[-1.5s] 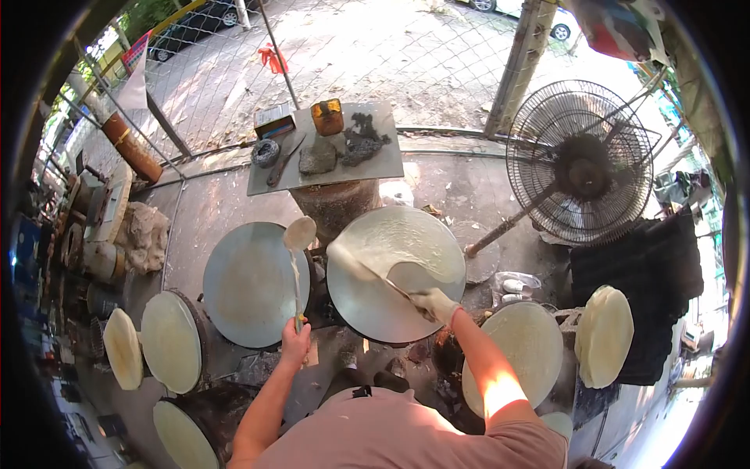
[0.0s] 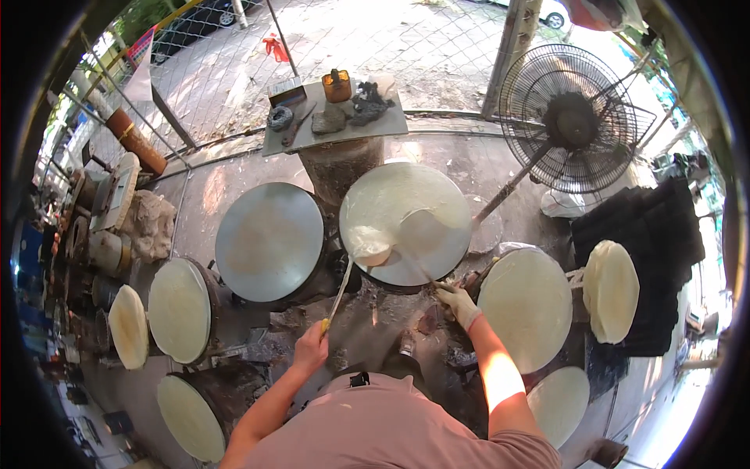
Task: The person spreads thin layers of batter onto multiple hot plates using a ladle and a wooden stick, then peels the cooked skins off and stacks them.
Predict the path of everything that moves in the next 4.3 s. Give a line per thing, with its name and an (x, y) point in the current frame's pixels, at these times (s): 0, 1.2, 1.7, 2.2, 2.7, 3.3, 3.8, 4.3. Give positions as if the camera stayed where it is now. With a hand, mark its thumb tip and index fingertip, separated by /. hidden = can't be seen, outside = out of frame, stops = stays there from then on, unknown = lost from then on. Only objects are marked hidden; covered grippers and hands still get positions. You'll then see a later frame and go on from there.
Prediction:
metal ladle with yellow grip: (345, 285) (247, 306) (315, 307) (344, 293) (350, 289) (364, 307) (369, 271) (370, 284)
flat wooden spreading stick: (427, 278) (400, 296) (425, 282) (448, 259) (448, 265) (431, 251) (451, 275) (442, 268)
left hand: (326, 335)/(325, 322) (256, 354)/(258, 346) (323, 355)/(328, 349) (342, 345)/(346, 336) (340, 334)/(343, 328) (359, 341)/(359, 340) (377, 307)/(372, 306) (367, 327)/(365, 328)
right hand: (439, 291)/(434, 284) (392, 299)/(391, 300) (433, 312)/(434, 309) (453, 283)/(456, 278) (446, 274)/(448, 267) (439, 268)/(436, 268) (448, 299)/(445, 295) (444, 287)/(445, 281)

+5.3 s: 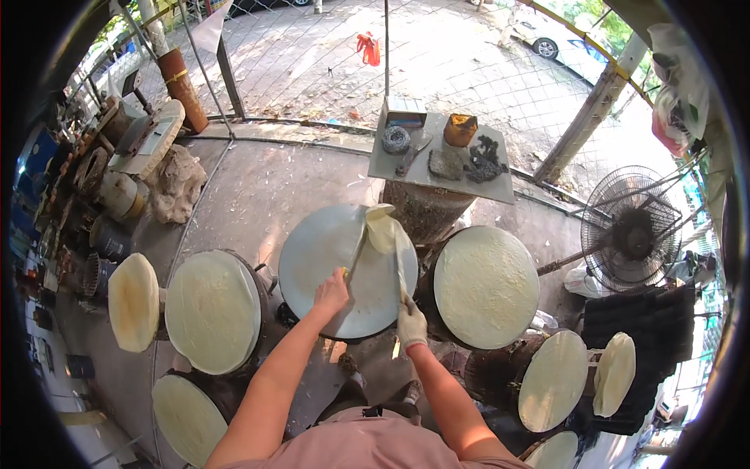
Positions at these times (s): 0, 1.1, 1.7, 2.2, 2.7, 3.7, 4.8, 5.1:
metal ladle with yellow grip: (360, 246) (274, 266) (260, 291) (266, 325) (315, 347) (307, 372) (261, 424) (305, 414)
flat wooden spreading stick: (401, 279) (352, 256) (327, 267) (353, 264) (369, 235) (395, 308) (368, 351) (401, 329)
left hand: (342, 285)/(339, 274) (252, 308)/(258, 284) (268, 339)/(256, 323) (294, 361)/(292, 360) (337, 394)/(326, 389) (322, 421)/(309, 412) (296, 461)/(291, 453) (333, 447)/(331, 439)
right hand: (402, 305)/(406, 295) (373, 282)/(372, 277) (359, 281)/(356, 281) (375, 263)/(372, 265) (386, 240)/(383, 243) (408, 330)/(401, 324) (369, 366)/(366, 361) (407, 342)/(404, 338)

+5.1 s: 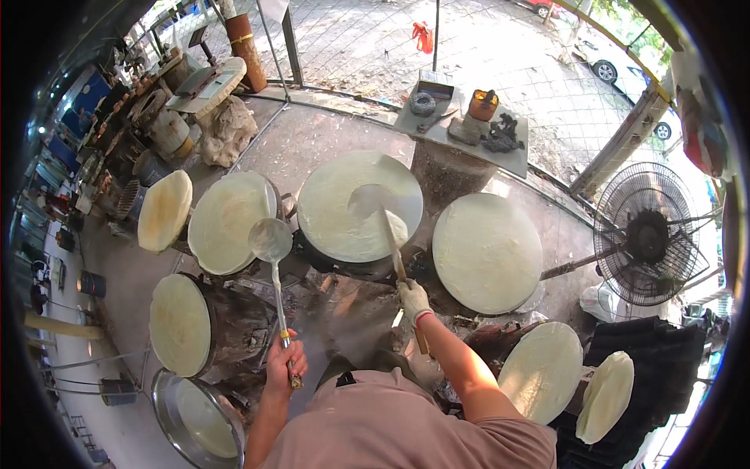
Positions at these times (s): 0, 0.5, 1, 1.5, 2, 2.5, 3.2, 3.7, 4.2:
metal ladle with yellow grip: (279, 299) (309, 283) (303, 284) (317, 281) (324, 281) (342, 254) (232, 339) (179, 411) (166, 420)
flat wooden spreading stick: (400, 270) (388, 280) (418, 238) (385, 215) (391, 216) (384, 255) (311, 289) (185, 261) (153, 269)
thin round cooked skin: (180, 325) (180, 325) (180, 325) (180, 325) (180, 325) (180, 325) (180, 325) (180, 327) (160, 331)
left hand: (291, 343)/(293, 335) (319, 331)/(323, 324) (302, 329)/(307, 323) (318, 319)/(321, 315) (332, 310)/(330, 313) (351, 276)/(351, 279) (250, 362)/(253, 365) (193, 420)/(195, 422) (179, 427)/(180, 428)
right hand: (402, 283)/(401, 281) (408, 302)/(407, 296) (415, 251)/(416, 243) (403, 234)/(403, 231) (407, 234)/(405, 232) (400, 280)/(395, 273) (325, 309)/(323, 305) (192, 274)/(196, 272) (160, 288)/(163, 288)

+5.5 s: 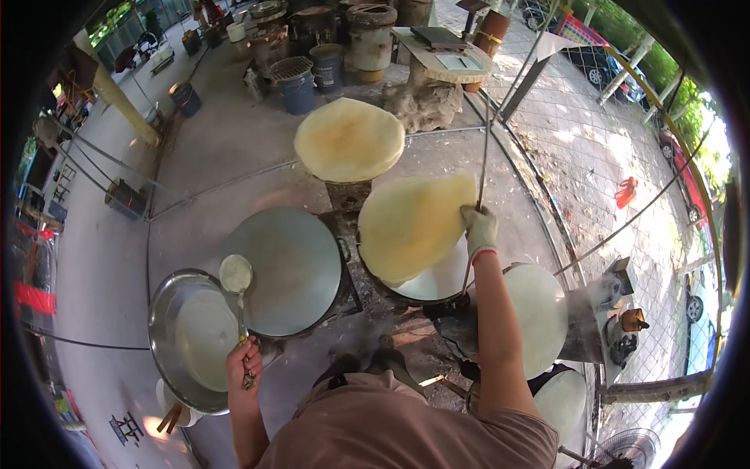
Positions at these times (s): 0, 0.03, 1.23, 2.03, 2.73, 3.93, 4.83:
metal ladle with yellow grip: (241, 317) (239, 316) (210, 343) (206, 372) (130, 344) (444, 243) (408, 199)
flat wooden spreading stick: (480, 193) (475, 189) (325, 172) (211, 321) (163, 343) (468, 310) (443, 244)
thin round cooked skin: (414, 226) (412, 222) (347, 140) stops
left hand: (248, 341)/(253, 339) (245, 342)/(250, 341) (224, 361)/(228, 360) (223, 385)/(225, 389) (151, 366)/(150, 366) (431, 291)/(427, 286) (381, 222)/(381, 215)
right hand: (467, 212)/(466, 211) (460, 206)/(461, 205) (341, 170)/(342, 170) (223, 323)/(229, 320) (160, 340)/(161, 343) (471, 310)/(473, 298) (443, 267)/(442, 264)

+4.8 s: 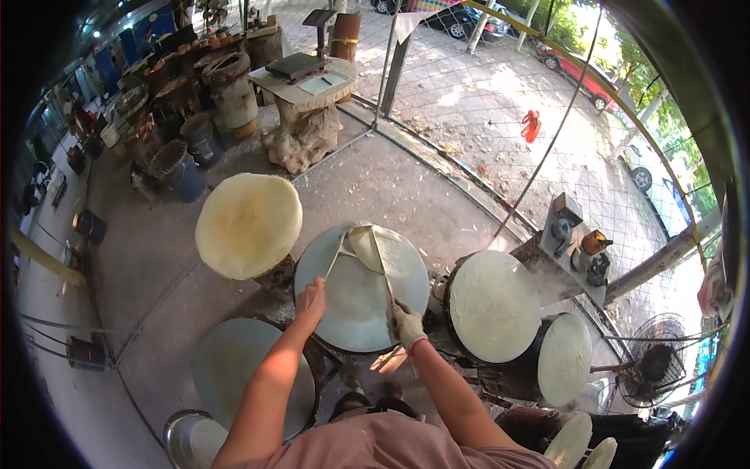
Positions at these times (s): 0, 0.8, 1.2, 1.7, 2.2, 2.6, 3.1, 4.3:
metal ladle with yellow grip: (335, 258) (304, 289) (305, 311) (279, 321) (288, 343) (340, 364) (354, 373) (232, 446)
flat wooden spreading stick: (388, 285) (415, 286) (368, 270) (365, 292) (375, 268) (390, 263) (384, 310) (369, 355)
left hand: (320, 293)/(318, 286) (274, 332)/(281, 309) (287, 359)/(288, 337) (311, 365)/(307, 356) (322, 379)/(315, 375) (361, 409)/(351, 402) (373, 419)/(362, 411) outside
right hand: (399, 307)/(396, 302) (401, 297)/(398, 294) (383, 291)/(380, 288) (394, 294)/(389, 292) (385, 277)/(393, 282) (404, 276)/(406, 280) (410, 302)/(410, 305) (364, 365)/(364, 361)

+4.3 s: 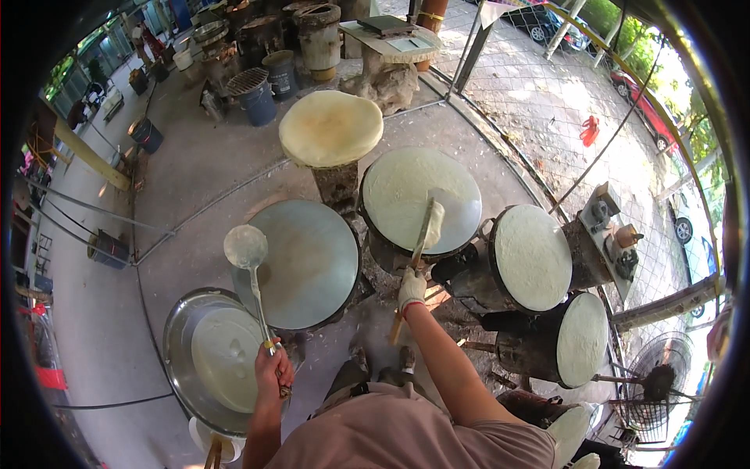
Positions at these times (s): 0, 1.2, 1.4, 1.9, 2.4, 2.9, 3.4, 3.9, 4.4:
metal ladle with yellow grip: (258, 299) (421, 269) (415, 268) (398, 265) (427, 268) (411, 246) (431, 237) (384, 264) (315, 243)
flat wooden spreading stick: (414, 264) (446, 278) (474, 217) (462, 232) (473, 210) (460, 233) (479, 235) (434, 250) (360, 250)
left hand: (278, 349)/(282, 340) (435, 320)/(431, 310) (423, 316)/(422, 307) (402, 311)/(403, 305) (424, 306)/(425, 303) (423, 280)/(418, 281) (435, 272)/(436, 274) (401, 305)/(401, 305) (322, 283)/(314, 280)
right hand: (407, 271)/(407, 271) (462, 291)/(458, 286) (479, 238)/(479, 235) (466, 240)/(462, 236) (469, 228)/(465, 225) (475, 249)/(468, 247) (480, 254)/(475, 248) (446, 271)/(441, 261) (379, 278)/(379, 266)

